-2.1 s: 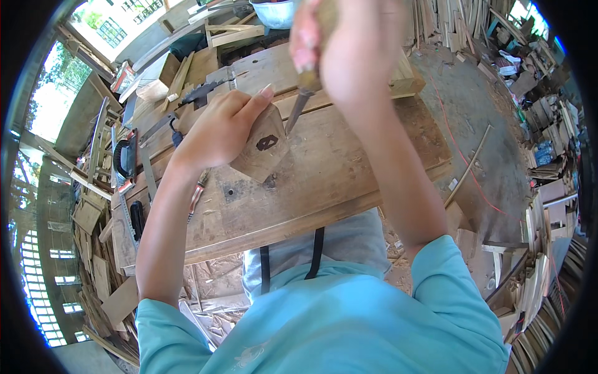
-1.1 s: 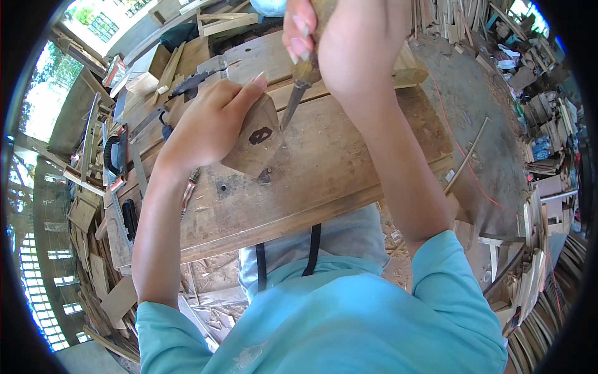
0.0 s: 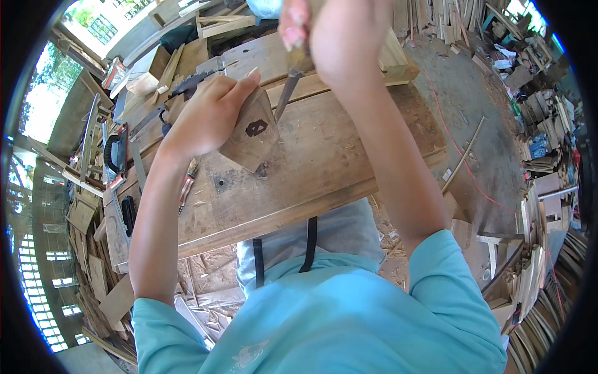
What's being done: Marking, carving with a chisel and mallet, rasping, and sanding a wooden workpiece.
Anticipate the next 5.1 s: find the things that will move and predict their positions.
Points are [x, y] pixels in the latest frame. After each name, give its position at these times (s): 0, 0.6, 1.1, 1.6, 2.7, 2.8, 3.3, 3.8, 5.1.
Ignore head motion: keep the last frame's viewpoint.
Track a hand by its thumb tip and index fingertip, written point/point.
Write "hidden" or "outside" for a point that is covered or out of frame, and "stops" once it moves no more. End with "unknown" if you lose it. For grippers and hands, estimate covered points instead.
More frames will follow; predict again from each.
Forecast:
wooden-handled chisel: [298, 64] [284, 87] [321, 71] [307, 58] [317, 52] [305, 64] [314, 68] [303, 62] [292, 58]
left hand: [239, 97]/[258, 74] [250, 92]/[260, 78] [238, 97]/[253, 78] [238, 97]/[252, 78] [250, 89]/[256, 86] [251, 89]/[258, 83] [252, 82]/[246, 93] [257, 74]/[242, 103] [252, 94]/[260, 84]
right hand: outside [288, 1]/[289, 37] outside/[355, 7] outside/[320, 1] outside/[332, 5] outside/[325, 12] outside/[339, 16] outside/[315, 21] outside/[293, 2]

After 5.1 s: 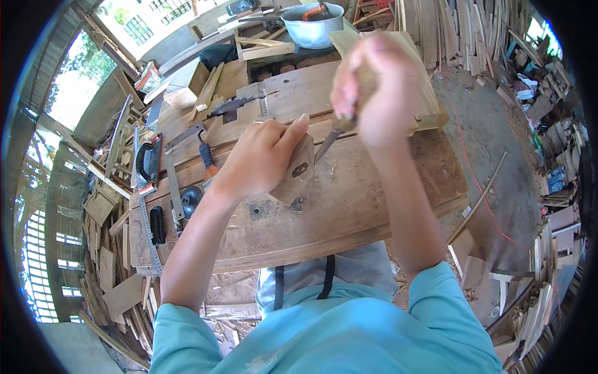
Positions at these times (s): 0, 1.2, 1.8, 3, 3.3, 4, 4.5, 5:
wooden-handled chisel: [343, 122] [345, 127] [348, 128] [326, 126] [324, 144] [330, 151] [352, 158] [344, 72]
angled wooden block with dark knot: [295, 173] [290, 170] [290, 173] [279, 166] [279, 166] [274, 167] [273, 166] [265, 167]
left hand: [295, 137]/[303, 126] [284, 141]/[295, 122] [290, 138]/[293, 130] [266, 134]/[279, 114] [270, 128]/[277, 117] [257, 137]/[268, 118] [273, 118]/[277, 134] [260, 124]/[258, 122]
right hand: [368, 36]/[346, 65] [348, 43]/[342, 82] [352, 44]/[347, 87] [324, 32]/[329, 80] [310, 61]/[315, 93] [306, 70]/[309, 104] [351, 61]/[336, 88] [311, 67]/[308, 101]

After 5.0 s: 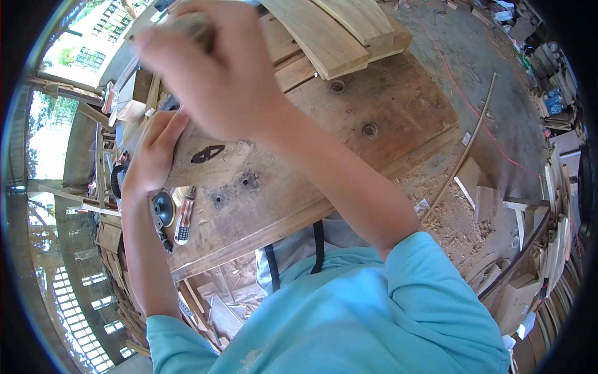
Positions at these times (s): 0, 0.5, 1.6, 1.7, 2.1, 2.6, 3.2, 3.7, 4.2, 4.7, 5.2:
wooden-handled chisel: [194, 31] [172, 58] [213, 18] [196, 26] [176, 73] [184, 64] [209, 33] [210, 28] [231, 124] [224, 136] [198, 127]
left hand: [180, 118]/[186, 112] [173, 123]/[182, 116] [179, 124]/[186, 105] [176, 130]/[181, 111] [177, 126]/[182, 118] [184, 121]/[192, 101] [182, 123]/[187, 105] [184, 112]/[192, 116] [185, 115]/[194, 101] [184, 122]/[192, 110] [183, 113]/[190, 106]
right hand: [140, 57]/[170, 87] [133, 67]/[171, 92] [138, 50]/[173, 72] [132, 56]/[169, 77] [141, 84]/[173, 100] [143, 74]/[171, 90] [160, 50]/[184, 79] [162, 43]/[190, 70] [178, 28]/[198, 59] [158, 26]/[184, 60] [148, 31]/[186, 70]

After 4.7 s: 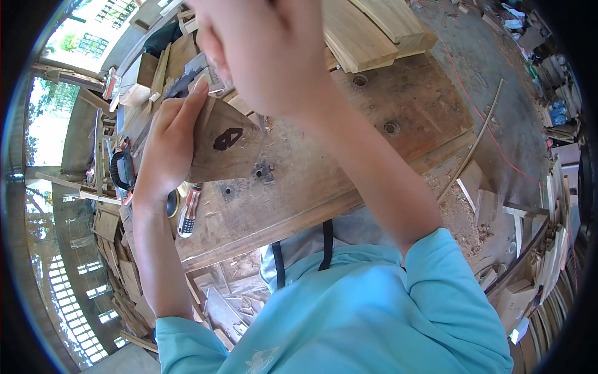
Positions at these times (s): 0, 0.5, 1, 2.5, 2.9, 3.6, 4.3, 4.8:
wooden-handled chisel: [261, 120] [231, 105] [230, 88] [227, 89] [241, 89] [359, 92] [329, 88] [223, 217]
angled wooden block with dark knot: [225, 143] [224, 142] [227, 141] [228, 136] [228, 137] [216, 161] [220, 147] [194, 148]
left hand: [198, 104]/[206, 92] [197, 94]/[204, 88] [203, 78]/[211, 96] [201, 78]/[205, 107] [201, 79]/[206, 105] [217, 197]/[208, 143] [231, 157]/[206, 118] [206, 173]/[212, 133]
right hand: outside/[220, 26] outside/[223, 37] outside/[211, 17] outside/[209, 28] outside/[238, 32] [457, 37]/[413, 48] [286, 95]/[308, 49] [211, 251]/[173, 244]

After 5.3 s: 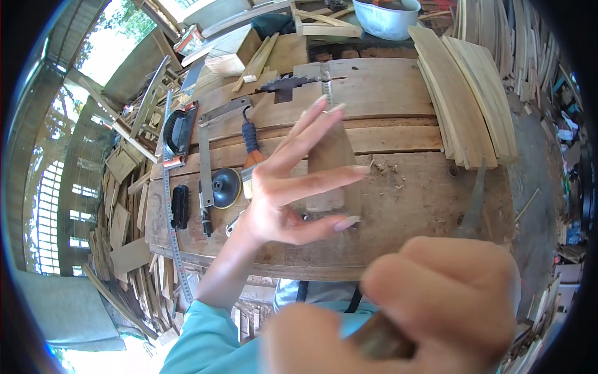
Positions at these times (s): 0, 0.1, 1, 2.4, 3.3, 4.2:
wooden-handled chisel: [381, 337] [383, 324] [387, 232] [300, 189] [214, 212] [191, 207]
angled wooden block with dark knot: [331, 168] [338, 172] [330, 179] [315, 183] [352, 146] [320, 165]
left hand: [343, 218]/[359, 172] [337, 233]/[351, 181] [344, 243]/[354, 179] [324, 223]/[294, 190] [157, 176]/[171, 196] [154, 181]/[183, 159]
right hand: [275, 328]/[242, 315] [270, 315]/[215, 311] [367, 228]/[373, 168] [302, 227]/[306, 174] [362, 134]/[378, 108] [311, 138]/[328, 123]

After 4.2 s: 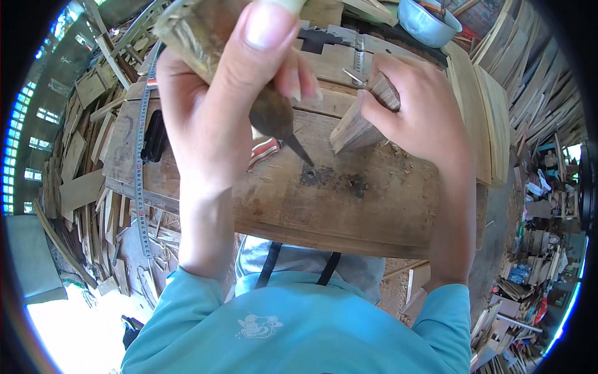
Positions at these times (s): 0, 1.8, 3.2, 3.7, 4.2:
wooden-handled chisel: [266, 108] [286, 44] [215, 71] [209, 62] [294, 63]
angled wooden block with dark knot: [363, 122] [358, 126] [356, 130] [355, 132] hidden
left hand: [238, 34]/[275, 35] [395, 5]/[352, 34] [292, 48]/[264, 85] [296, 39]/[257, 76] [399, 77]/[355, 103]
right hand: [366, 92]/[384, 85] [366, 68]/[376, 81] [363, 79]/[385, 90] [366, 94]/[386, 83] [365, 95]/[382, 84]

